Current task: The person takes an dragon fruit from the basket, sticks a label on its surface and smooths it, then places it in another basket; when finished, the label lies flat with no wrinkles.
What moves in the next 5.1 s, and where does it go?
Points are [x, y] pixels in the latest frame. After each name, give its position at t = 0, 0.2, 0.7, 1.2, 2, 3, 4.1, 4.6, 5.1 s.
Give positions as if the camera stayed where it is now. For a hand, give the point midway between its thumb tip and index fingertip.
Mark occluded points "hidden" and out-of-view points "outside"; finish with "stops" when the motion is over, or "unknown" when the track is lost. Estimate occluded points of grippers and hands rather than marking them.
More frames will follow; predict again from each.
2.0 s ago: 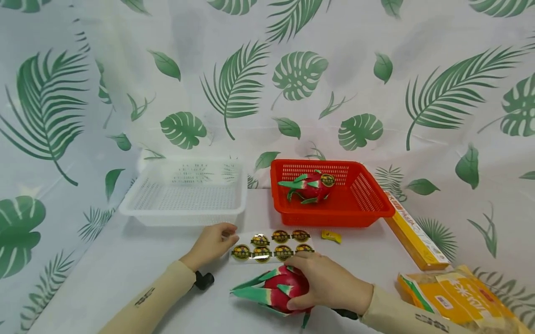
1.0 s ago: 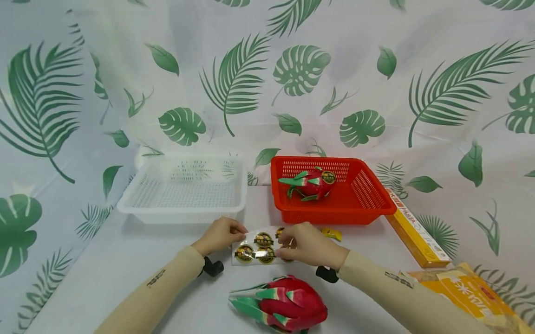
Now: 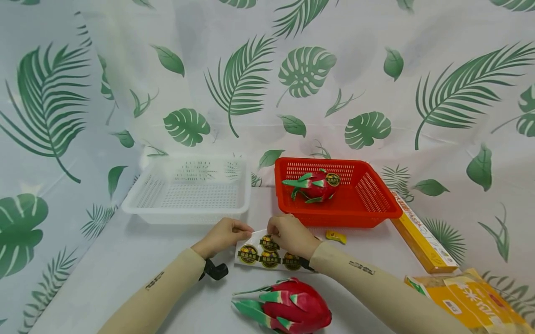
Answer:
pink dragon fruit: [289, 306] [289, 306] [289, 306] [289, 306] [289, 306] [289, 306] [302, 311] stops
round gold and black label: [269, 242] [268, 244] [271, 241] [278, 245] [296, 268] [316, 315] [321, 313] [316, 315] [314, 313]
left hand: [261, 233] [260, 234] [258, 233] [270, 227] [302, 269] [311, 311] [313, 312] [313, 316] [312, 320]
right hand: [279, 236] [279, 237] [285, 236] [292, 240] [314, 269] [332, 311] [331, 302] [331, 308] [329, 311]

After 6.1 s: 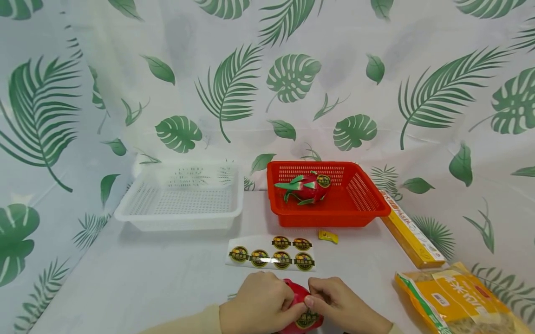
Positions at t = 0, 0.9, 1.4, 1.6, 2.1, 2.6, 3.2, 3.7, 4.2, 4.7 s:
pink dragon fruit: [294, 306] [294, 307] [292, 307] [288, 308] [287, 309] [287, 309] [291, 299] [293, 253] [301, 208] [311, 188]
round gold and black label: [307, 317] [306, 318] [304, 317] [300, 315] [297, 316] [294, 319] [299, 308] [301, 257] [309, 209] [321, 190]
left hand: [300, 307] [301, 307] [298, 313] [305, 302] [298, 305] [296, 306] [301, 297] [303, 251] [309, 210] [320, 191]
right hand: [320, 298] [324, 311] [324, 312] [323, 311] [334, 269] [339, 231] [344, 214] stops

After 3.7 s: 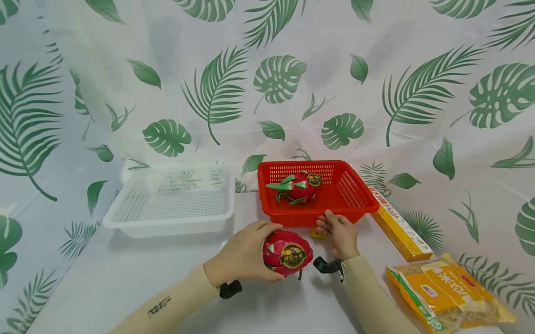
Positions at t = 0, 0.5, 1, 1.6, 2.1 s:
pink dragon fruit: [284, 252] [291, 207] [300, 187] [310, 186] [322, 191]
round gold and black label: [293, 256] [298, 208] [310, 189] [321, 187] [334, 190]
left hand: [294, 250] [299, 209] [310, 189] [319, 189] [330, 196]

